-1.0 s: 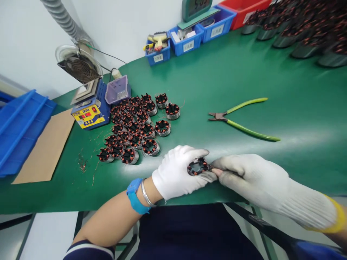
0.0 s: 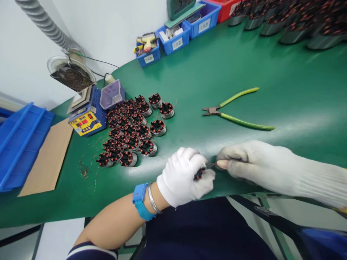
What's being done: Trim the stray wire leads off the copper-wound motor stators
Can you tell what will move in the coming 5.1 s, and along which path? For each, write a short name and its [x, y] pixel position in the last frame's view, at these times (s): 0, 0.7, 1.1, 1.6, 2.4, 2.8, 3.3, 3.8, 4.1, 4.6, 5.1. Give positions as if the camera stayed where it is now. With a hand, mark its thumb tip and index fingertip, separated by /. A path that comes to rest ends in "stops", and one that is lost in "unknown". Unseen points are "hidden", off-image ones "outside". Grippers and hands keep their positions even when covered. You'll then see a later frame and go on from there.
copper-wound motor stator: [200, 173] [201, 171] [201, 171] [200, 172] [199, 170] [198, 169] [201, 172] [196, 170] [201, 171] [203, 168] [209, 172]
left hand: [210, 170]/[204, 166] [207, 168]/[203, 166] [208, 168]/[204, 164] [206, 168]/[205, 169] [211, 184]/[203, 153] [205, 173]/[204, 161] [209, 171]/[204, 166] [209, 176]/[199, 147] [204, 165]/[196, 139] [209, 172]/[202, 147] [208, 191]/[186, 184]
right hand: [215, 162]/[230, 172] [208, 159]/[214, 165] [204, 152]/[220, 162] [219, 139]/[210, 152] [199, 169]/[214, 176] [205, 165]/[216, 174] [201, 180]/[214, 177] [192, 174]/[213, 179] [200, 169]/[218, 179] [212, 172]/[223, 182] [222, 166]/[234, 176]

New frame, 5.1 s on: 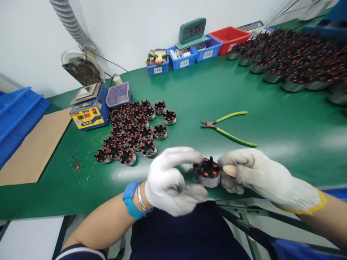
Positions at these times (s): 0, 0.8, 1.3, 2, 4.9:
green-handled cutting pliers: [216, 125] [216, 125] [216, 125] [216, 125] [208, 164]
copper-wound motor stator: [207, 173] [207, 176] [197, 185] [193, 168] [184, 156]
left hand: [206, 187]/[187, 181] [208, 164]/[202, 167] [208, 163]/[204, 175] [197, 170]/[195, 153] [187, 153]/[188, 155]
right hand: [221, 166]/[226, 180] [221, 171]/[236, 189] [203, 177]/[223, 190] [223, 157]/[221, 160] [215, 177]/[201, 157]

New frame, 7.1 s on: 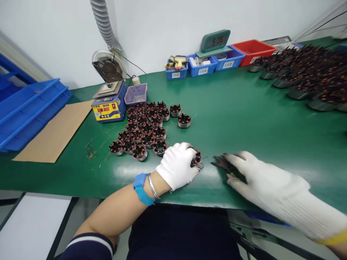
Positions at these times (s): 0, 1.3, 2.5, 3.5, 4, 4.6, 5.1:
green-handled cutting pliers: [229, 168] [265, 148] stops
copper-wound motor stator: [195, 158] [203, 169] [205, 168] [207, 172] [206, 174] [210, 180] [211, 179]
left hand: [198, 163]/[192, 157] [208, 172]/[207, 149] [218, 179]/[194, 134] [217, 189]/[209, 149] [220, 190]/[212, 160] [214, 181]/[212, 176] [215, 178]/[212, 176]
right hand: [226, 169]/[221, 157] [214, 165]/[225, 177] [223, 155]/[224, 158] unknown

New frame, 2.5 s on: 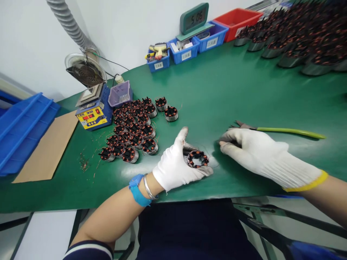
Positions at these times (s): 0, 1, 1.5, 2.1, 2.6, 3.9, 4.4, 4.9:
copper-wound motor stator: [197, 160] [200, 164] [199, 166] [204, 171] [204, 170] [211, 172] [214, 176] [201, 181]
left hand: [211, 170]/[182, 126] [211, 180]/[199, 139] [215, 181]/[203, 150] [208, 172]/[205, 167] [208, 169]/[205, 168] [212, 166]/[198, 166] [220, 200]/[198, 187] [196, 146]/[209, 155]

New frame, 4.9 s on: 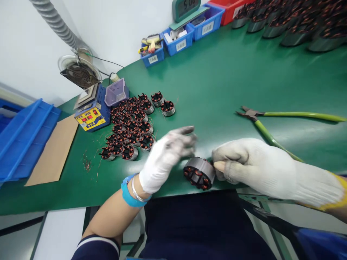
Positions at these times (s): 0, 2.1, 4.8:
green-handled cutting pliers: [258, 116] [216, 157] [235, 117]
copper-wound motor stator: [199, 173] [187, 148] [344, 71]
copper-wound motor stator: [168, 108] [168, 108] [196, 151]
left hand: [190, 138]/[206, 147] [188, 145]/[189, 149] [206, 157]/[191, 143]
right hand: [213, 167]/[231, 175] [228, 166]/[209, 151] [216, 160]/[217, 145]

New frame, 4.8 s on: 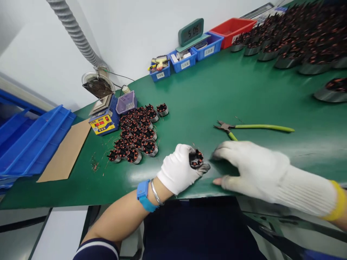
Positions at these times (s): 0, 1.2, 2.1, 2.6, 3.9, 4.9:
copper-wound motor stator: [196, 159] [196, 163] [197, 165] [198, 167] [197, 170] [200, 171]
left hand: [205, 165]/[191, 151] [210, 175]/[197, 139] [209, 180]/[193, 133] [208, 182]/[196, 136] [204, 172]/[201, 165] [188, 158]/[190, 168]
right hand: [214, 169]/[215, 154] [215, 156]/[225, 164] [222, 157]/[230, 161] [211, 166]/[206, 168] [194, 177]/[210, 180] [206, 171]/[230, 185]

